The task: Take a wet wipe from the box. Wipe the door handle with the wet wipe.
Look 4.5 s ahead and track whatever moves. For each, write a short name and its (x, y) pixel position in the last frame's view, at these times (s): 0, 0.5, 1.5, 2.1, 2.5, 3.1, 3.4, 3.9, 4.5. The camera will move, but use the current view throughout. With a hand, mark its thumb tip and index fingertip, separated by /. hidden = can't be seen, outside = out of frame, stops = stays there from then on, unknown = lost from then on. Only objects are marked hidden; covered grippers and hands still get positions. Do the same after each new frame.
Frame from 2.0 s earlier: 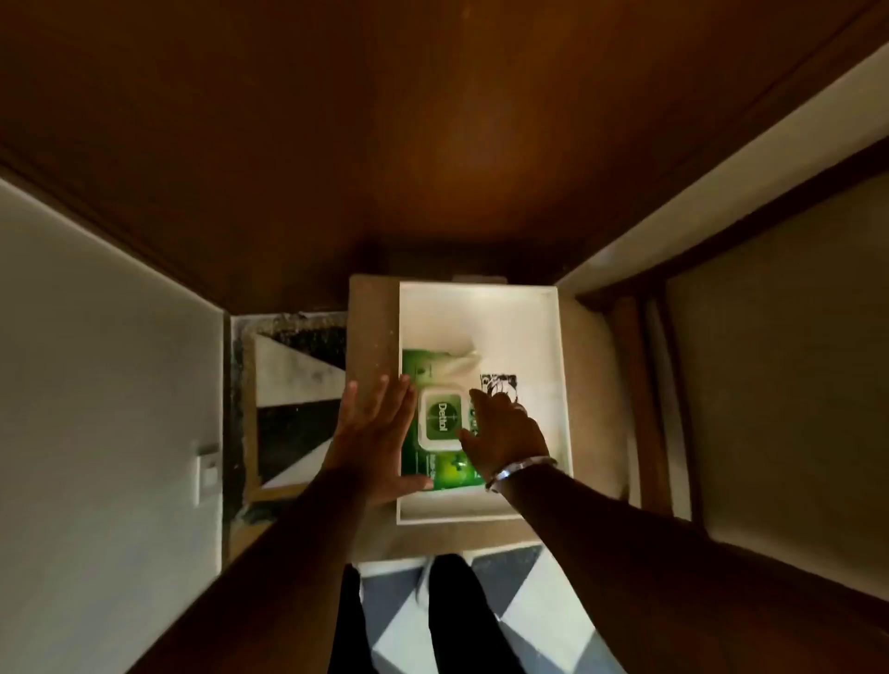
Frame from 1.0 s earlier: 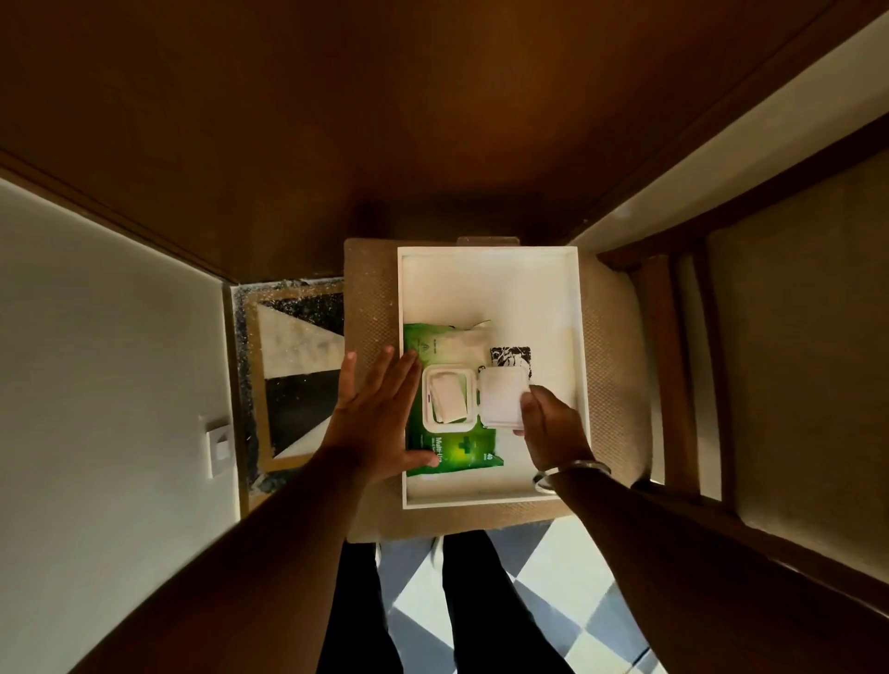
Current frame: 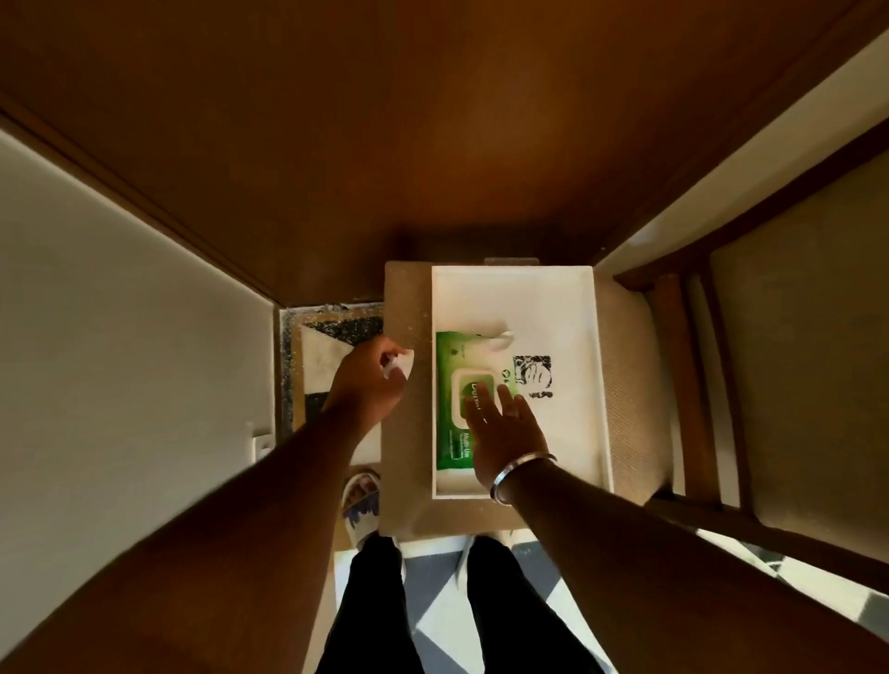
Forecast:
green wet wipe pack with flip lid: (474, 399) (493, 468) hidden hidden hidden hidden hidden hidden hidden
white wet wipe: (400, 364) (337, 296) hidden hidden hidden hidden hidden hidden hidden
left hand: (403, 371)/(406, 353) (307, 261)/(325, 259) unknown
right hand: (477, 435)/(468, 389) (321, 317)/(345, 261) unknown

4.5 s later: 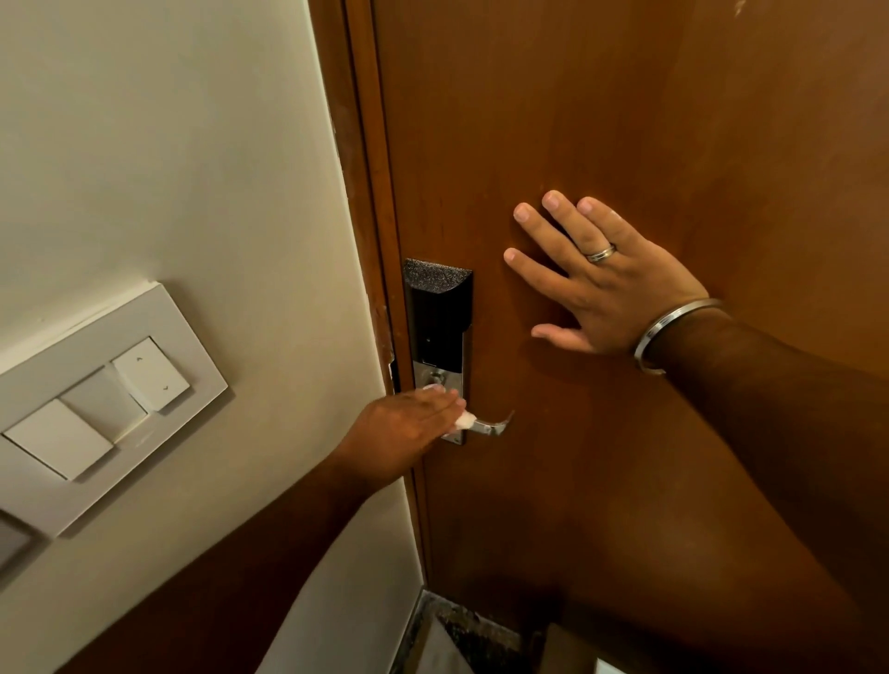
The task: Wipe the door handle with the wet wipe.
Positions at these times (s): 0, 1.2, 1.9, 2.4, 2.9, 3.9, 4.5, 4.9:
white wet wipe: (461, 417) (460, 417) (523, 424) (445, 400) (451, 416) (460, 421) (435, 394) (429, 390)
left hand: (435, 432)/(459, 393) (443, 446)/(451, 414) (507, 445)/(506, 421) (431, 425)/(439, 387) (425, 427)/(440, 406) (454, 432)/(453, 413) (412, 416)/(425, 380) (393, 418)/(417, 368)

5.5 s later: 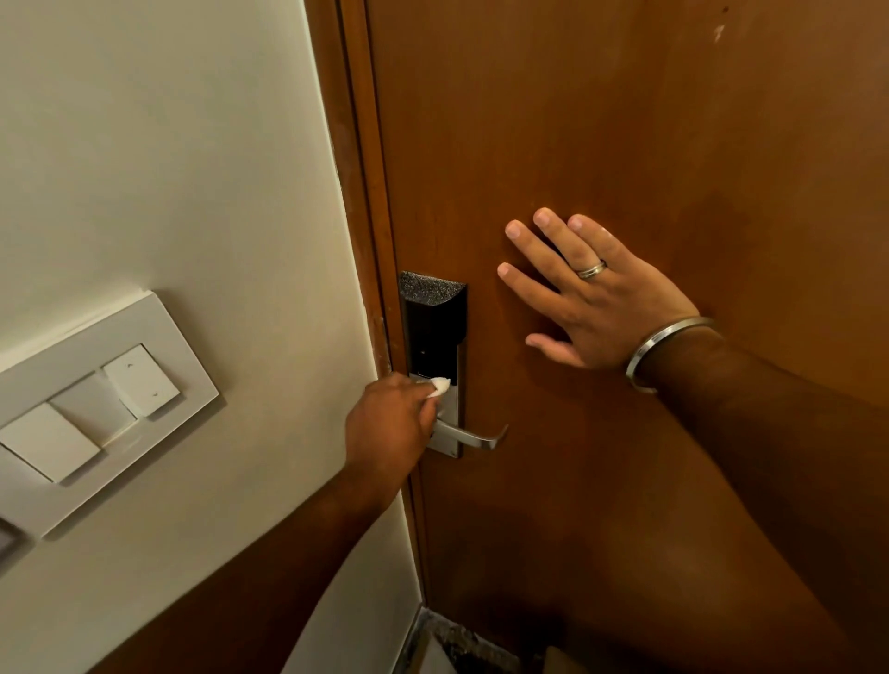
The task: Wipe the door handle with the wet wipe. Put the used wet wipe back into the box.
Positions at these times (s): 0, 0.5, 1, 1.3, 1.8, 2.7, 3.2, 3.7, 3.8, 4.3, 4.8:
white wet wipe: (438, 386) (459, 406) (428, 396) (439, 410) (484, 441) (440, 416) (436, 412) (499, 446) (518, 432) (474, 502) outside
left hand: (434, 395)/(434, 386) (441, 403)/(442, 402) (414, 404)/(425, 389) (410, 433)/(444, 405) (457, 466)/(477, 430) (417, 419)/(444, 409) (412, 429)/(444, 398) (477, 454)/(495, 426) (500, 457)/(512, 421) (471, 522)/(477, 516) outside
right hand: (525, 327)/(502, 246) (526, 329)/(503, 245) (524, 331)/(504, 246) (524, 331)/(503, 245) (524, 328)/(503, 245) (523, 331)/(504, 245) (523, 333)/(504, 246) (525, 332)/(509, 246) (526, 332)/(508, 247) (550, 353)/(535, 290) outside

